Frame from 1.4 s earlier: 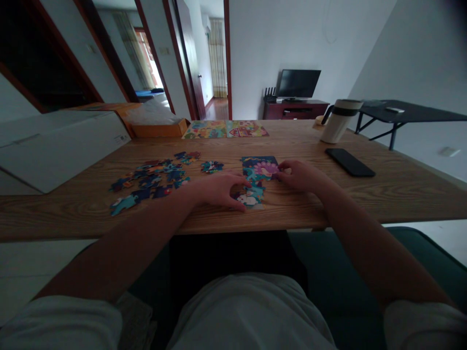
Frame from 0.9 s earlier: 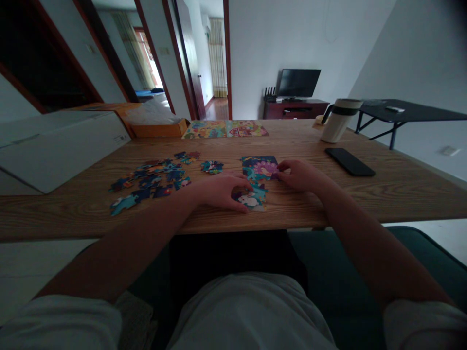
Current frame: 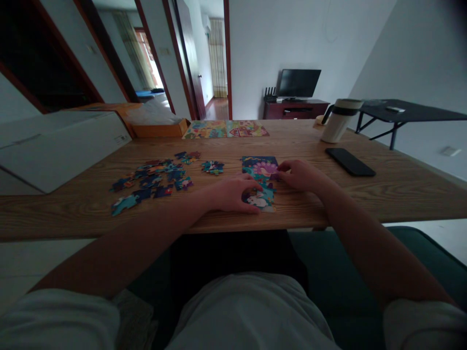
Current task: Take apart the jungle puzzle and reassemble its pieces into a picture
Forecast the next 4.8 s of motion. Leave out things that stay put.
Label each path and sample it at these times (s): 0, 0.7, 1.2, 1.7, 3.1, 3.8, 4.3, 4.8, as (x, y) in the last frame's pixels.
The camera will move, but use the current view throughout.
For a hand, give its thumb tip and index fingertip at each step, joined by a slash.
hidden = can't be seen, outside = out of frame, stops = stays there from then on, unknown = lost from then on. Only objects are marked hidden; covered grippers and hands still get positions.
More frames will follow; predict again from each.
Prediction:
dark teal puzzle piece with white markings: (209, 168) (209, 168) (209, 168) (209, 168) (215, 164) (246, 180) (248, 183) (249, 184)
left hand: (259, 213)/(262, 193) (263, 209)/(265, 187) (263, 208)/(267, 183) (260, 197)/(265, 180) (218, 174)/(219, 158) (248, 186)/(253, 183) stops
right hand: (275, 174)/(276, 174) (274, 174)/(275, 175) (275, 176)/(271, 174) (277, 169)/(270, 164) (280, 170)/(277, 167) stops

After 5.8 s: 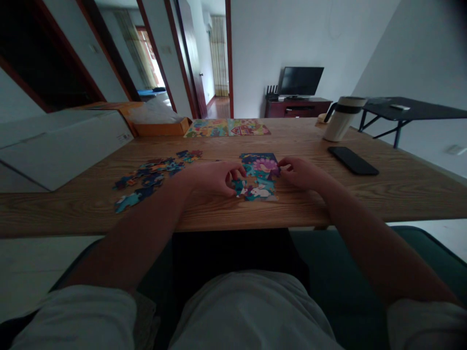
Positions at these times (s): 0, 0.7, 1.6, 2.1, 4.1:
dark teal puzzle piece with white markings: (239, 187) (221, 179) stops
left hand: (233, 194)/(243, 177) (221, 187)/(229, 178) (225, 246)/(228, 251) (226, 275)/(229, 273) (163, 183)/(156, 173)

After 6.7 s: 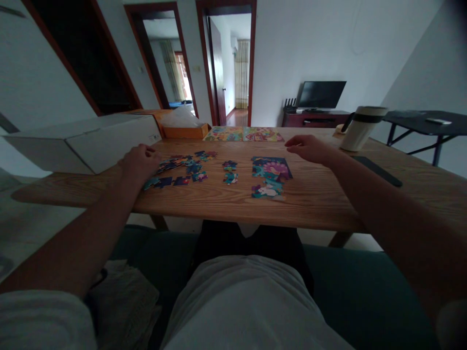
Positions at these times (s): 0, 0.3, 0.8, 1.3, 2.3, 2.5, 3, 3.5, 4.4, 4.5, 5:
dark teal puzzle piece with white markings: (231, 178) (231, 178) (233, 177) (245, 176) (259, 177) (257, 181) (226, 170) (214, 162) hidden hidden hidden
blue and green puzzle piece: hidden hidden hidden hidden hidden hidden hidden hidden hidden (231, 162) (246, 168)
left hand: (163, 155)/(156, 153) (218, 192)/(224, 174) (228, 184)/(232, 174) (239, 185)/(247, 169) (258, 185)/(257, 176) (250, 181)/(244, 182) (225, 164)/(221, 168) (211, 160)/(211, 162) (233, 168)/(234, 155) (234, 171)/(236, 158) (250, 166)/(255, 159)
right hand: (287, 150)/(284, 149) (287, 162)/(286, 159) (287, 163)/(285, 160) (288, 162)/(287, 159) (290, 164)/(287, 163) stops

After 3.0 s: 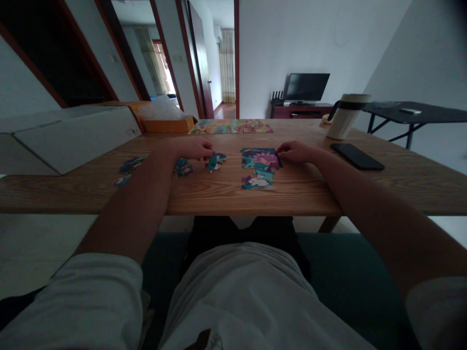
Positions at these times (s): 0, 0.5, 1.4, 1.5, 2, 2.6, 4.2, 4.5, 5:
dark teal puzzle piece with white markings: (214, 163) (201, 156) hidden hidden hidden hidden hidden hidden hidden
blue and green puzzle piece: hidden hidden hidden (219, 155) (235, 161) (269, 172) (277, 173) stops
left hand: (212, 157)/(208, 162) (197, 154)/(197, 156) (221, 162)/(222, 148) (223, 164)/(224, 151) (239, 157)/(243, 151) (272, 159)/(276, 160) (275, 177)/(274, 170) (274, 176)/(276, 171) (271, 190)/(277, 177)
right hand: (279, 156)/(276, 155) (279, 156)/(277, 155) (279, 156)/(277, 155) (278, 157)/(276, 156) (278, 156)/(275, 156) (279, 156)/(275, 157) (283, 179)/(274, 157) (281, 171)/(277, 162) (280, 171)/(277, 158)

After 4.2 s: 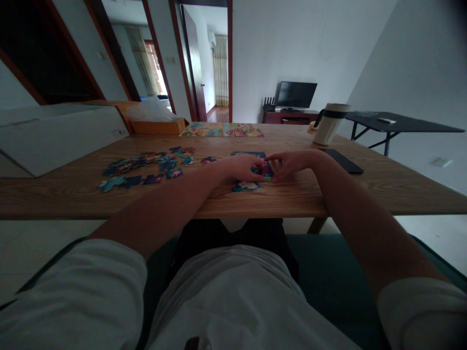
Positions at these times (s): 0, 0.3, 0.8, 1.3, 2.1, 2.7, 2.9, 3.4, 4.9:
left hand: (264, 181)/(264, 173) (264, 180)/(266, 174) (260, 193)/(267, 181) (260, 193)/(266, 179) (178, 153)/(176, 151) unknown
right hand: (273, 183)/(264, 161) (270, 175)/(267, 166) (270, 174)/(267, 162) (267, 158)/(269, 153) (273, 161)/(271, 162) stops

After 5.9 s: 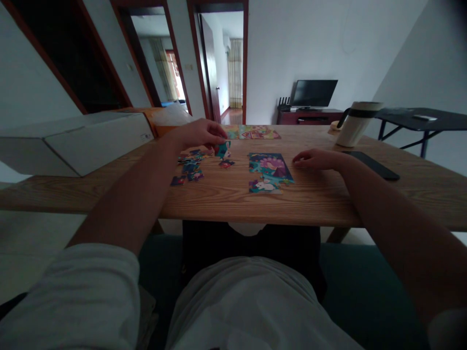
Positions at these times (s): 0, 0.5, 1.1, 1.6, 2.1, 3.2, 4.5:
dark teal puzzle piece with white markings: (223, 151) (206, 162) (206, 162) (206, 162) (206, 162) (206, 162) hidden
light turquoise puzzle piece: hidden hidden (143, 184) (143, 184) (143, 184) hidden (257, 178)
left hand: (226, 143)/(227, 140) (196, 146)/(195, 139) (181, 162)/(179, 148) (184, 156)/(181, 150) (163, 158)/(155, 157) unknown

